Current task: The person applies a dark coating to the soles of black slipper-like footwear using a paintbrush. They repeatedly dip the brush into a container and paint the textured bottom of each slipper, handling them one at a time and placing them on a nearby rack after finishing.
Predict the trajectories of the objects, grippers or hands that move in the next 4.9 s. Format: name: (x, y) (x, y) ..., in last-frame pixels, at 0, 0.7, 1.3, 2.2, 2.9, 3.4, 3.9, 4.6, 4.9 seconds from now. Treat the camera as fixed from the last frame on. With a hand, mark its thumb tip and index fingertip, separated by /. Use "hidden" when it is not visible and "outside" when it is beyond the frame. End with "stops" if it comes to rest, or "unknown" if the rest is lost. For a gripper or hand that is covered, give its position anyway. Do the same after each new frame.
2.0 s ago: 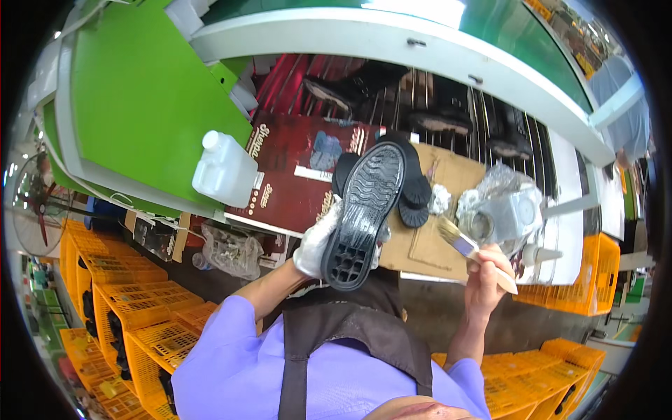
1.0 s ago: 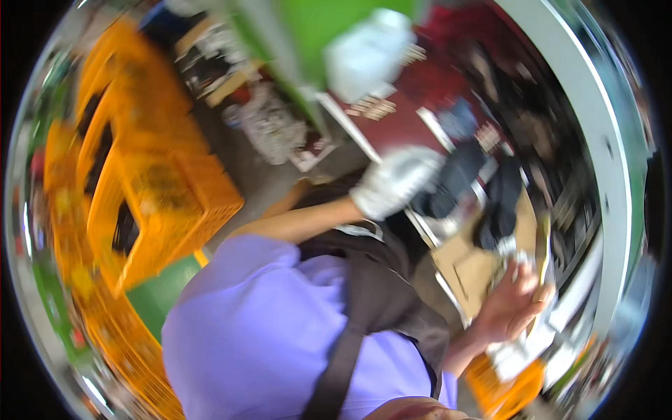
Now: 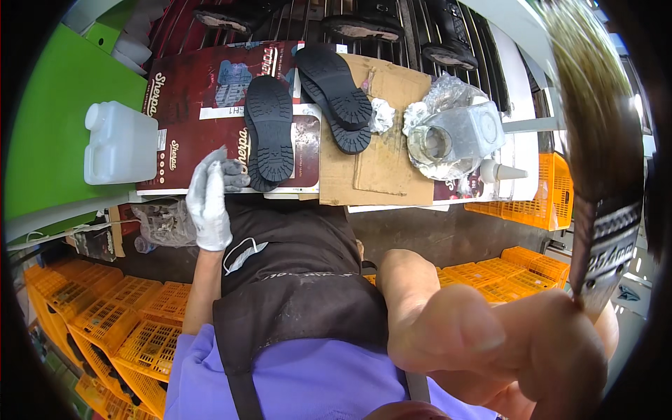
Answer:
wooden-handled paintbrush: (607, 241) (483, 158) (448, 144) (457, 164) (444, 174) (399, 172) (368, 174) (324, 183) (320, 185)
black rubber shoe sole: (336, 87) (323, 77) (243, 76) (306, 130) (304, 131) (307, 141) (307, 143) (321, 150) (331, 155)
left hand: (214, 167)/(223, 150) (379, 119)/(359, 90) (214, 92)/(255, 78) (327, 168)/(334, 111) (356, 161)/(343, 114) (356, 173)/(350, 124) (350, 169)/(337, 121) (340, 149)/(351, 126) (334, 155)/(356, 137)
right hand: (536, 400)/(554, 382) (518, 168)/(493, 155) (441, 131)/(447, 140) (451, 170)/(451, 160) (459, 192)/(452, 176) (385, 182)/(404, 166) (361, 185)/(372, 171) (317, 195)/(326, 177) (310, 203)/(322, 179)

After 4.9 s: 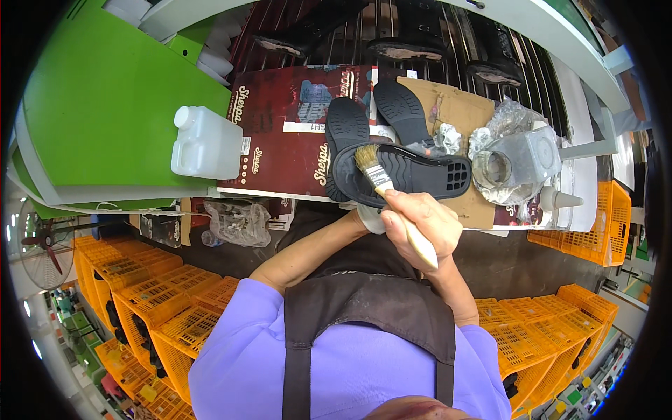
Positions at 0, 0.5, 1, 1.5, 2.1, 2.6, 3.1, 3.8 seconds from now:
wooden-handled paintbrush: (391, 196) (398, 196) (433, 174) (448, 166) (428, 187) (411, 205) (398, 222) (401, 235)
black rubber shoe sole: (402, 173) (406, 182) (410, 203) (403, 194) (394, 191) (386, 177) (377, 164) (398, 199)
left hand: (404, 173)/(424, 159) (417, 231)/(427, 223) (403, 252)/(427, 229) (380, 216)/(408, 209) (362, 187)/(399, 197) (353, 165)/(388, 173) (345, 144)/(386, 146) (386, 163)/(410, 180)
right hand: (381, 211)/(393, 191) (392, 212)/(400, 194) (427, 187)/(433, 171) (441, 176)/(447, 162) (426, 198)/(427, 183) (407, 220)/(408, 204) (397, 240)/(397, 223) (413, 256)/(403, 239)

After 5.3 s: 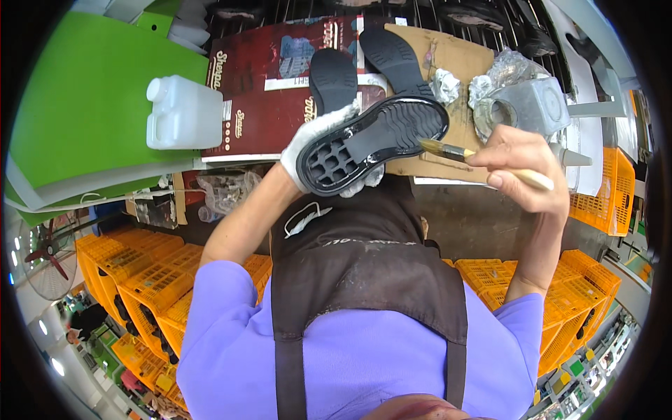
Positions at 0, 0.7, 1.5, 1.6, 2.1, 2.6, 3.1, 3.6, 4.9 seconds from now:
wooden-handled paintbrush: (478, 160) (462, 132) (409, 176) (406, 195) (401, 180) (431, 135) (433, 118) (410, 141) (381, 193)
black rubber shoe sole: (373, 144) (379, 155) (370, 130) (370, 130) (367, 132) (367, 133) (371, 134) (373, 128) (367, 129)
left hand: (348, 100)/(391, 135) (354, 118)/(396, 139) (337, 118)/(373, 129) (337, 114)/(378, 125) (330, 114)/(371, 121) (346, 128)/(375, 135) (350, 130)/(379, 140) (347, 125)/(376, 128) (332, 101)/(380, 113)
right hand: (488, 184)/(477, 163) (464, 152)/(460, 136) (411, 193)/(407, 181) (410, 209)/(403, 198) (409, 191)/(401, 176) (435, 138)/(427, 138) (428, 122)/(430, 116) (413, 120)/(409, 137) (397, 222)/(378, 210)

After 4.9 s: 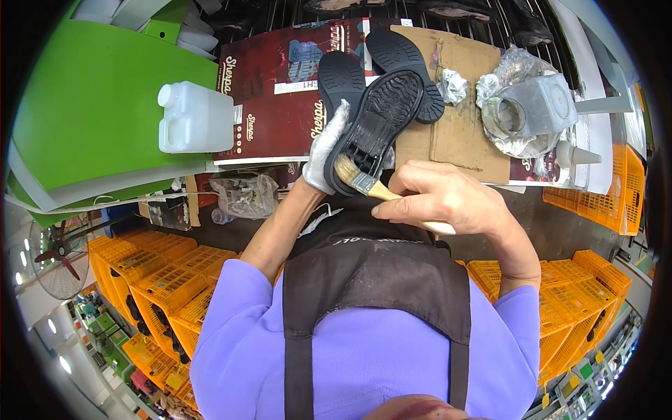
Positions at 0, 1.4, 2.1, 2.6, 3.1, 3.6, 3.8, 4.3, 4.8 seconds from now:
wooden-handled paintbrush: (388, 194) (389, 178) (455, 151) (458, 130) (434, 153) (486, 137) (475, 136) (501, 148) (534, 144)
black rubber shoe sole: (375, 131) (385, 168) (377, 150) (378, 153) (361, 124) outside hidden hidden hidden
black rubber shoe sole: (404, 61) (404, 61) (404, 61) (404, 61) (404, 61) (404, 61) (404, 61) (402, 59) (355, 71)
left hand: (339, 104)/(387, 115) (378, 135)/(406, 154) (352, 109)/(391, 143) (348, 113)/(396, 140) (330, 113)/(367, 113) outside unknown
right hand: (405, 223)/(386, 211) (392, 173)/(389, 177) (468, 171)/(461, 157) (458, 143)/(453, 130) (439, 171)/(433, 156) (503, 141)/(493, 136) (489, 139)/(481, 134) (511, 150)/(502, 143) (531, 142)/(531, 137)

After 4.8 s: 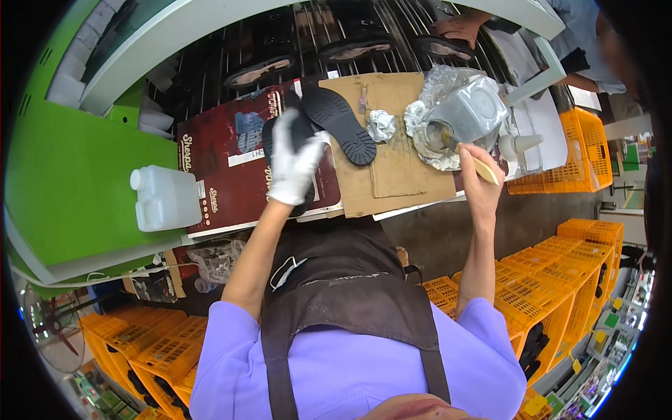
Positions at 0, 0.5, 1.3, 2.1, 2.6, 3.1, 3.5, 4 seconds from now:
wooden-handled paintbrush: (465, 153) (461, 137) (466, 149) (462, 153) (396, 166) (374, 170) (358, 179) (340, 192)
black rubber shoe sole: (290, 136) (256, 140) (308, 163) (308, 149) (316, 161) (321, 164) (324, 165) (331, 166)
left hand: (322, 142)/(302, 118) (210, 159)/(259, 128) (310, 184)/(322, 137) (357, 156)/(350, 125) (367, 174)/(354, 135) (360, 181)/(364, 153) (358, 182)/(368, 164) (341, 145)/(353, 136)
right hand: (462, 152)/(462, 148) (454, 128)/(454, 134) (457, 152)/(459, 147) (472, 150)/(462, 146) (380, 193)/(396, 162) (359, 196)/(375, 164) (343, 207)/(358, 171) (328, 220)/(340, 184)

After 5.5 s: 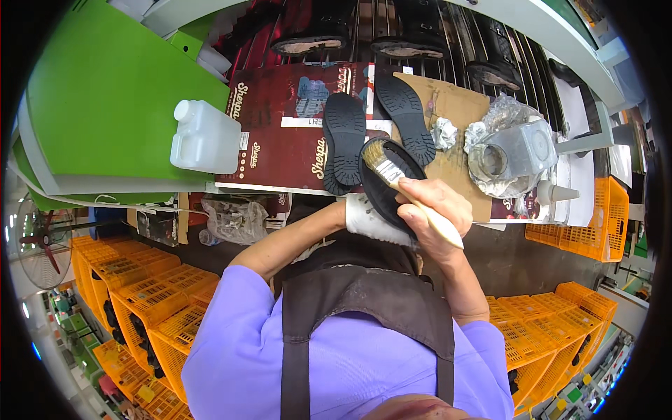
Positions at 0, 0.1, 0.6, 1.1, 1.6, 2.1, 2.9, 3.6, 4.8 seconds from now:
wooden-handled paintbrush: (407, 189) (408, 186) (431, 157) (440, 140) (432, 150) (414, 167) (392, 185) (399, 199) (404, 215)
black rubber shoe sole: (399, 191) (398, 199) (399, 200) (392, 179) (382, 177) (378, 172) (366, 145) (384, 173) (392, 219)
left hand: (403, 240)/(416, 224) (397, 242)/(414, 224) (385, 239)/(407, 220) (374, 194)/(398, 196) (356, 170)/(390, 189) (339, 150)/(380, 164) (336, 131)/(374, 128) (362, 145)/(396, 145) (379, 234)/(404, 208)
right hand: (391, 211)/(403, 182) (394, 209)/(405, 180) (428, 172)/(428, 151) (439, 148)/(438, 135) (429, 161)/(428, 145) (410, 180)/(411, 162) (389, 198)/(388, 178) (408, 215)/(399, 199) (421, 226)/(406, 222)

